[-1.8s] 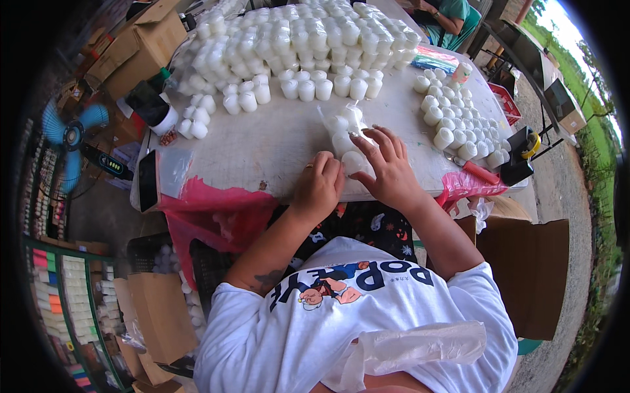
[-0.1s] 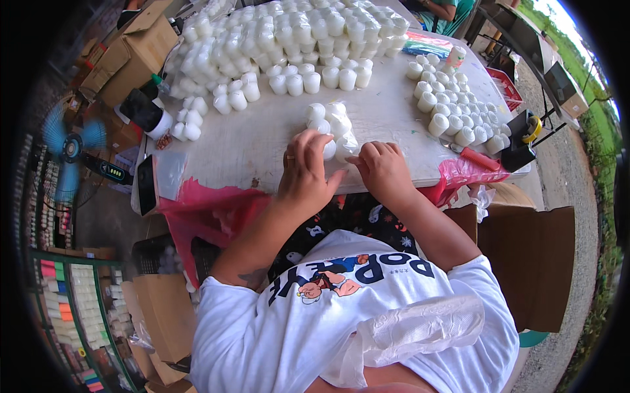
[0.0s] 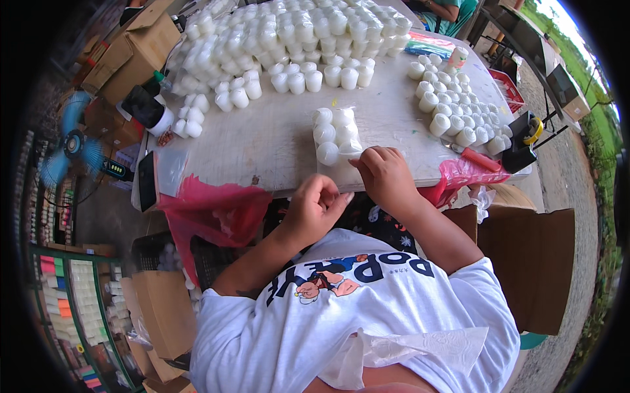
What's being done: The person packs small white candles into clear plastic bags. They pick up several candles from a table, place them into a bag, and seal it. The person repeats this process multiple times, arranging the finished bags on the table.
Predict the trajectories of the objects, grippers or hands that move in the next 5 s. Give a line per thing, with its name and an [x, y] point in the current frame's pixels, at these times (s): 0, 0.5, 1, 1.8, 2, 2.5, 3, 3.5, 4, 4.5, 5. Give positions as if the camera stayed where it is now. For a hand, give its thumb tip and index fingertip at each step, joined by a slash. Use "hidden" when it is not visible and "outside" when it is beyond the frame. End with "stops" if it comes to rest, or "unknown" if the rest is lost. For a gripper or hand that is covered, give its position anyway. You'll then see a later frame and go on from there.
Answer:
clear plastic bag of white candles: [337, 136] [343, 147] [339, 150] [334, 138] [334, 136] [333, 131] [332, 134] [337, 138] [337, 134] [335, 139] [342, 144]
left hand: [350, 201]/[337, 189] [357, 191]/[368, 192] [352, 193]/[355, 207] [325, 186]/[311, 188] [325, 184]/[317, 187] [331, 172]/[321, 169] [325, 183]/[320, 182] [337, 171]/[347, 150] [342, 166]/[339, 141] [328, 171]/[321, 172] [325, 129]/[302, 131]
right hand: [355, 165]/[363, 161] [358, 183]/[362, 150] [356, 190]/[353, 161] [333, 179]/[323, 156] [334, 176]/[329, 153] [339, 175]/[329, 151] [336, 177]/[321, 158] [361, 179]/[369, 157] [363, 168]/[369, 156] [351, 172]/[356, 168] [354, 116]/[365, 121]

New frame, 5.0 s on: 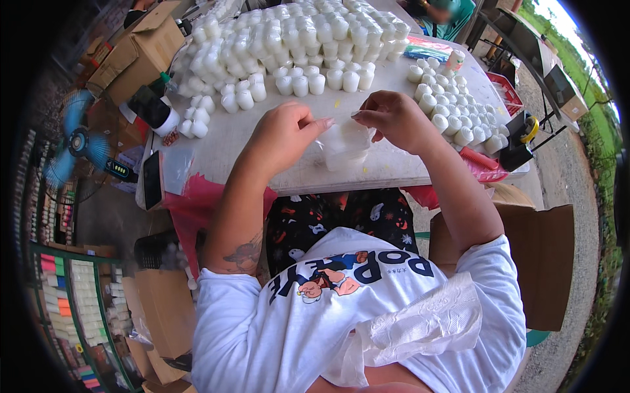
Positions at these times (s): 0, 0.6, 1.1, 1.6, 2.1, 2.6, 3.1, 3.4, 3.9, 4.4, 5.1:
clear plastic bag of white candles: [345, 143] [349, 147] [349, 142] [349, 143] [349, 142] [350, 137] [354, 141] [367, 144] [374, 143] [376, 140] [383, 140]
left hand: [328, 129]/[306, 131] [339, 169]/[336, 147] [349, 166]/[344, 143] [343, 147]/[339, 125] [338, 148]/[342, 139] [343, 149]/[339, 138] [356, 163]/[352, 147] [365, 161]/[363, 139] [372, 162]/[374, 151] [375, 158]/[374, 151] [382, 159]/[381, 150]
right hand: [356, 117]/[366, 122] [371, 173]/[366, 144] [358, 163]/[359, 146] [358, 144]/[360, 125] [364, 148]/[360, 140] [355, 164]/[358, 147] [363, 162]/[365, 155] [375, 162]/[377, 157] [385, 163]/[389, 143] [532, 146]/[527, 153] [508, 147]/[504, 147]

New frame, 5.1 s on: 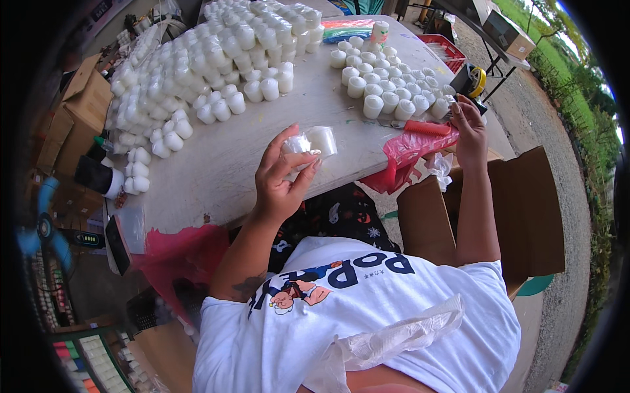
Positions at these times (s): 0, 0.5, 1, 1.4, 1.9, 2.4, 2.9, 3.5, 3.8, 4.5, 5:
clear plastic bag of white candles: [311, 144] [309, 141] [306, 142] [304, 140] [308, 141] [312, 136] [314, 135] [312, 139] [330, 150] [309, 165] [312, 168]
left hand: [315, 164]/[311, 156] [319, 160]/[312, 153] [315, 160]/[309, 149] [303, 166]/[301, 148] [308, 165]/[298, 145] [320, 162]/[308, 146] [322, 162]/[304, 148] [313, 163]/[298, 129] [323, 194]/[336, 182] [328, 182]/[305, 149] [331, 186]/[308, 152]
right hand: [456, 107]/[452, 108] [324, 140]/[335, 146] [328, 157]/[313, 133] [467, 91]/[484, 88] [472, 111]/[470, 114] [353, 123]/[346, 134] [313, 144]/[329, 157] [323, 156]/[331, 152] [353, 153]/[327, 149] [494, 97]/[495, 99] [471, 107]/[470, 106]

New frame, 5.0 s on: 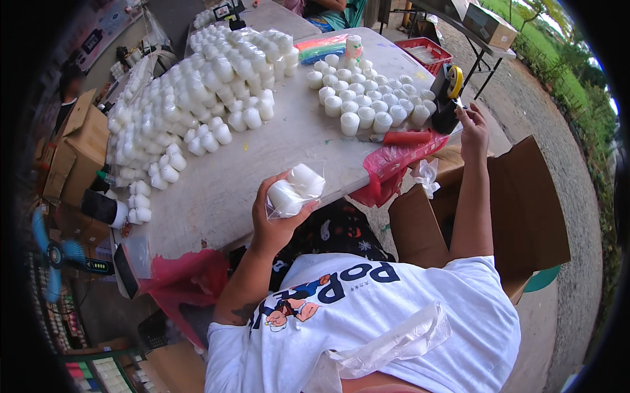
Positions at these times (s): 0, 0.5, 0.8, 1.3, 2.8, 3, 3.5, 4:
clear plastic bag of white candles: [295, 191] [303, 185] [291, 201] [290, 207] [293, 203] [291, 205] [278, 224] [295, 219]
left hand: [315, 206]/[290, 176] [320, 202]/[295, 170] [314, 219]/[288, 181] [298, 215]/[283, 185] [294, 216]/[280, 185] [293, 217]/[281, 186] [296, 251]/[282, 203] [287, 227]/[300, 185]
right hand: [456, 109]/[455, 108] [373, 176]/[394, 106] [319, 210]/[308, 125] [318, 197]/[307, 123] [336, 186]/[309, 173] [325, 196]/[296, 177] [310, 231]/[272, 173] [309, 220]/[291, 189]

